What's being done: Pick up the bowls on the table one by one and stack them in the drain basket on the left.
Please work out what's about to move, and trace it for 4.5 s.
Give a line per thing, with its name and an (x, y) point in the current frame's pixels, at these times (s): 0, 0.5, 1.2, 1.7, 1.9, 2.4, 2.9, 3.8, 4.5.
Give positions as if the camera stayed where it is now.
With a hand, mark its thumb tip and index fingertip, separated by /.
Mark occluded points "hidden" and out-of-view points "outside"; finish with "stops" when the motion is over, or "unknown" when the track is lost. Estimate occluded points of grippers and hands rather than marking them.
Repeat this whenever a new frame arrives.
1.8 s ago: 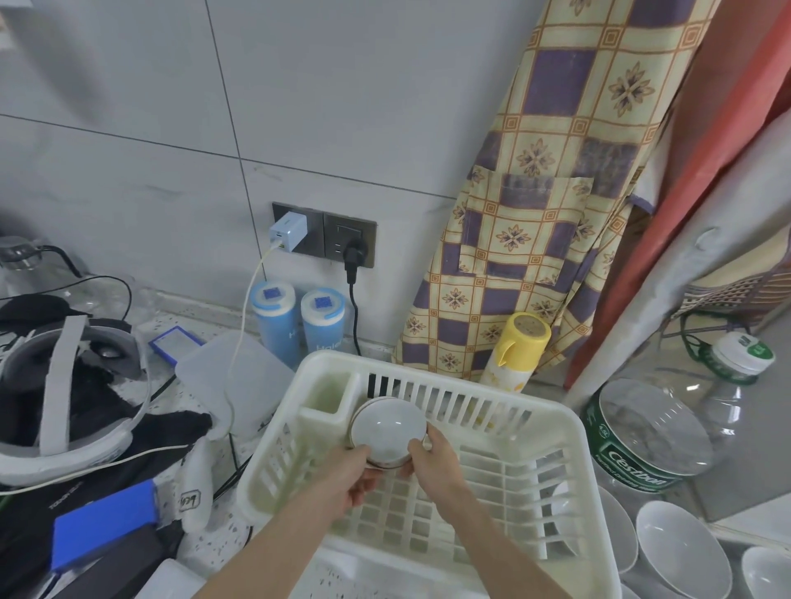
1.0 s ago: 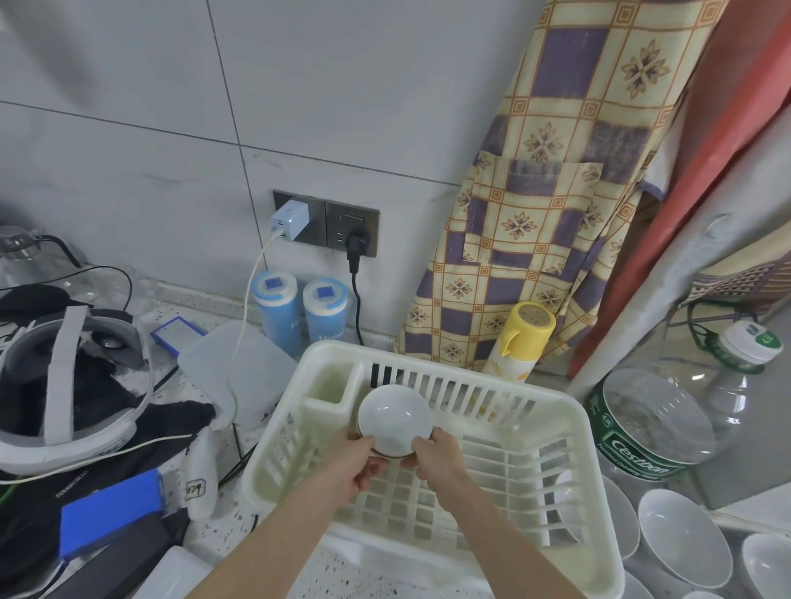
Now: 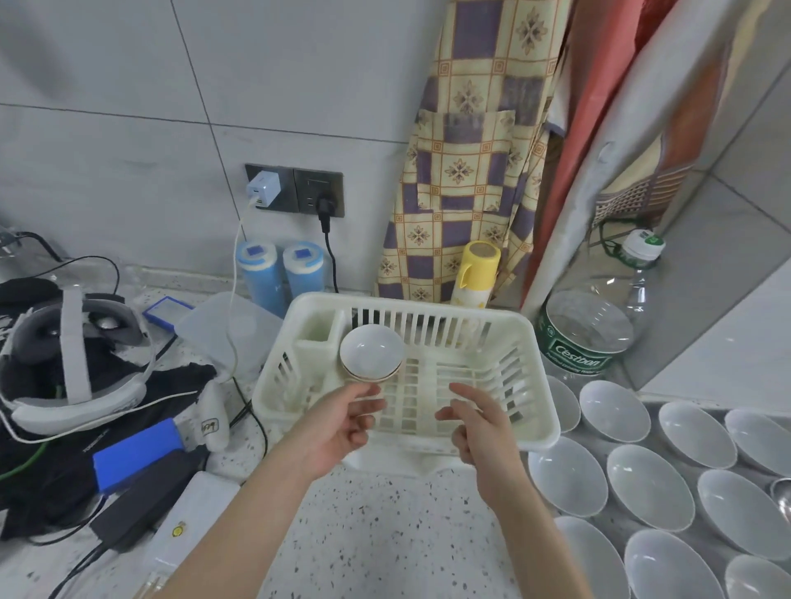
white ceramic bowl: (672, 569) (672, 569) (672, 569) (680, 592) (678, 587) (607, 482) (491, 392) (381, 337) (377, 347)
pale greenish-white bowl: (590, 562) (590, 562) (614, 586) (606, 593) (603, 580) (486, 453) (348, 386) (319, 309) (339, 314)
left hand: (376, 391)/(382, 396) (484, 542)/(485, 559) outside/(557, 587) outside/(545, 585) outside/(540, 564) (443, 479)/(440, 446) (330, 419)/(334, 395) (311, 341)/(315, 331) (324, 342)/(332, 332)
right hand: (455, 404)/(451, 384) (578, 535)/(566, 517) outside outside outside (620, 534)/(610, 511) (508, 434)/(499, 420) (409, 349)/(396, 352) (401, 350)/(394, 362)

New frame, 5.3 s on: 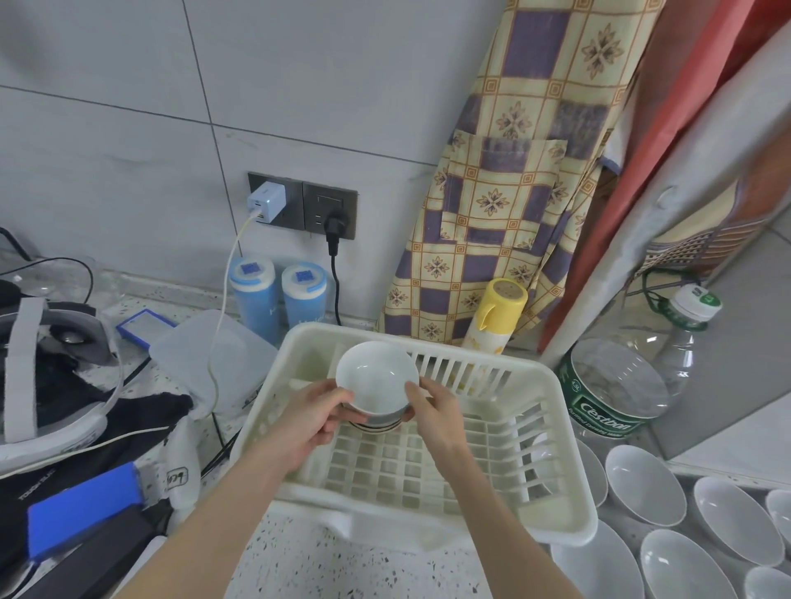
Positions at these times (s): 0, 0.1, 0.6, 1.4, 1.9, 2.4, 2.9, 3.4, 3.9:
left hand: (352, 394)/(359, 383) (356, 395)/(360, 383) (349, 383)/(343, 370) (349, 399)/(339, 374) (354, 405)/(343, 374) (331, 380)/(314, 360) (506, 520)/(510, 522) (593, 597)/outside outside/(567, 580)
right hand: (409, 386)/(400, 381) (409, 399)/(403, 379) (419, 403)/(407, 382) (413, 407)/(410, 384) (407, 404)/(411, 383) (447, 407)/(455, 389) (600, 521)/(588, 503) outside outside

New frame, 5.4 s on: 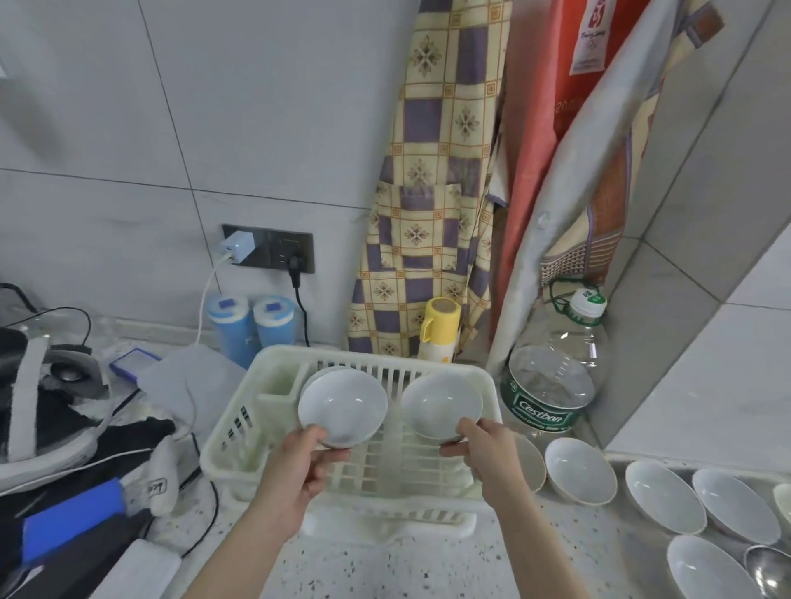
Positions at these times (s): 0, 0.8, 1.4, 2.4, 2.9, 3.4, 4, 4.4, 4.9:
white ceramic bowl: (441, 405) (403, 419) (405, 415) (394, 421) (387, 425) (387, 425) hidden hidden hidden
white ceramic bowl: (342, 406) (328, 381) (336, 384) (412, 402) (408, 405) (407, 411) stops
left hand: (326, 434)/(332, 425) (311, 405)/(320, 396) (317, 407)/(325, 394) (393, 405)/(392, 402) (375, 420)/(371, 439) (385, 422)/(382, 433) (384, 432)/(388, 435) (386, 433)/(387, 435) (424, 438)/(430, 443)
right hand: (461, 432)/(457, 435) (427, 448)/(426, 437) (428, 438)/(425, 436) (439, 424)/(436, 407) (433, 417)/(434, 404) (431, 418)/(434, 410) (431, 417)/(439, 408) (431, 411)/(436, 421) (497, 419)/(489, 418)

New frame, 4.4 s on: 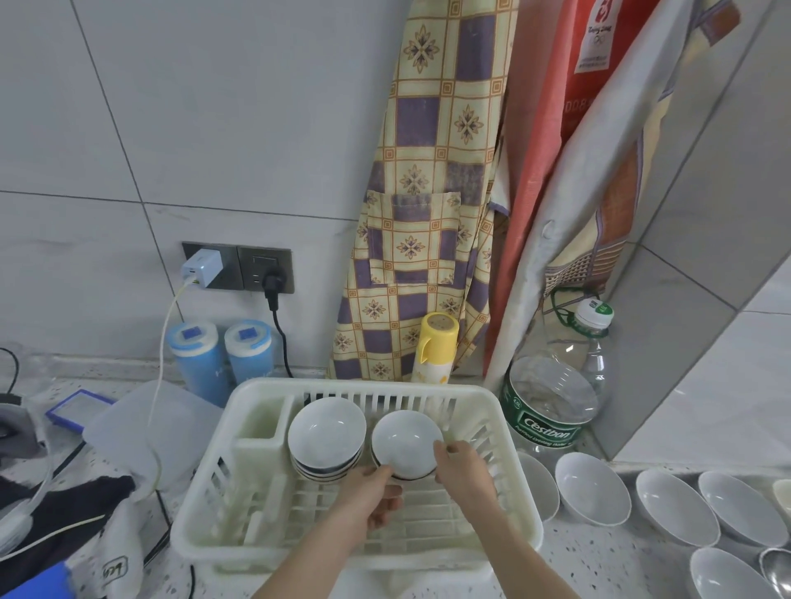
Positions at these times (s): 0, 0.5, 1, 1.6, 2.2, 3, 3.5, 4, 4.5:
white ceramic bowl: (592, 489) (592, 489) (592, 489) (592, 489) (593, 491) (719, 501) (600, 465) (473, 448) (424, 422)
off-white ceramic bowl: (539, 487) (539, 487) (539, 487) (539, 487) (533, 489) (652, 557) (453, 486) (339, 451) (326, 422)
left hand: (389, 471)/(390, 473) (441, 482)/(447, 485) (631, 537)/(628, 548) (545, 507)/(540, 522) (527, 527)/(519, 513) (607, 591)/(592, 558) (429, 529)/(426, 506) (321, 490)/(327, 476) (311, 456)/(318, 444)
right hand: (437, 441)/(441, 450) (518, 452)/(510, 452) (639, 512)/(633, 513) (614, 513)/(608, 522) (611, 530)/(599, 522) (726, 557)/(732, 554) (608, 521)/(603, 516) (487, 487)/(482, 478) (443, 447)/(435, 447)

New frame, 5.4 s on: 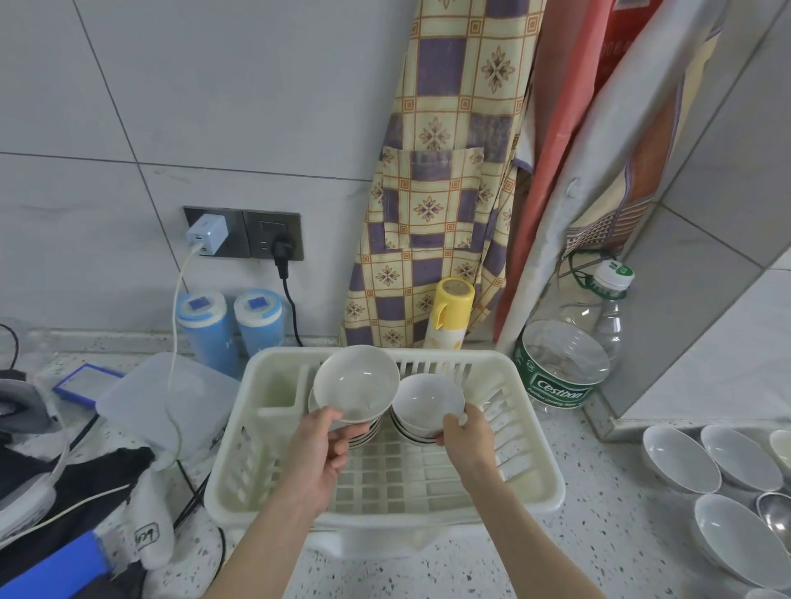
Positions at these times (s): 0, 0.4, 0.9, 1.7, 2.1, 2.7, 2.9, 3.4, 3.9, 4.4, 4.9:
white ceramic bowl: (428, 403) (430, 401) (427, 425) (427, 425) hidden hidden hidden hidden hidden hidden hidden
off-white ceramic bowl: (356, 383) (365, 386) (420, 381) (434, 388) (430, 395) stops
left hand: (342, 418)/(344, 407) (347, 418)/(350, 408) (398, 404)/(398, 394) (412, 412)/(408, 430) (410, 410)/(405, 428) (413, 420)/(408, 432) (409, 425)/(406, 434) (482, 478)/(500, 495) outside outside outside
right hand: (451, 419)/(453, 405) (452, 425)/(456, 403) (457, 391)/(451, 386) (461, 406)/(461, 395) (459, 407)/(458, 398) (460, 407)/(459, 397) (462, 404)/(469, 398) (590, 484)/(580, 455) outside outside outside

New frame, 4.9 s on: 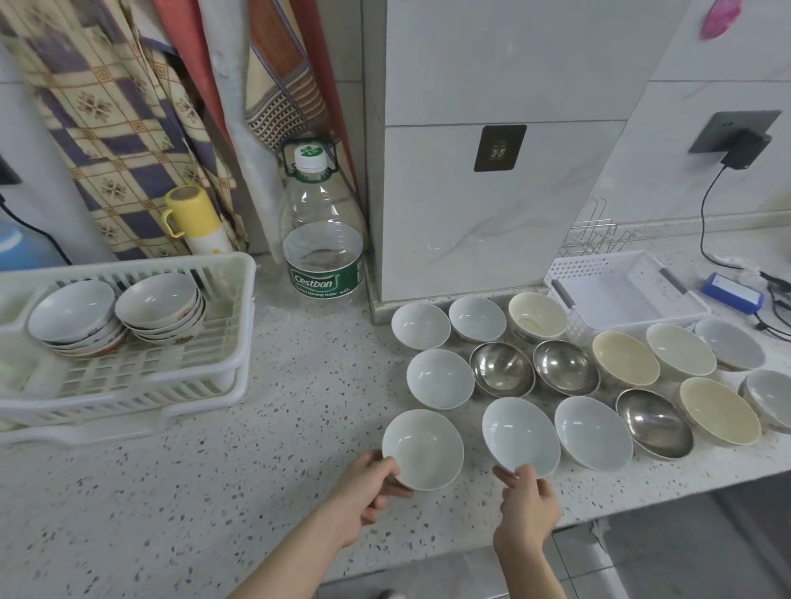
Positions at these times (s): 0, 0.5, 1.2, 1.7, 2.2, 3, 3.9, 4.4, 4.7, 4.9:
white bowl with red pattern: (520, 437) (415, 383) (122, 311) (73, 353) (83, 367) (122, 370) (108, 377) (84, 390) (84, 390) hidden
pale greenish-white bowl: (423, 450) (312, 388) outside outside outside outside (7, 335) (62, 349) (70, 356) (68, 360)
left hand: (395, 473)/(399, 459) (284, 421)/(298, 405) outside outside outside outside outside/(0, 343) (30, 364)/(51, 363) (49, 357)/(57, 361) (55, 360)/(56, 369)
right hand: (517, 476)/(516, 476) (420, 424)/(418, 424) (152, 333)/(153, 319) (114, 343)/(109, 346) (128, 349)/(119, 370) (141, 368)/(169, 360) (146, 356)/(160, 357) (126, 351)/(122, 358) (140, 359)/(123, 372) (139, 361)/(113, 373)

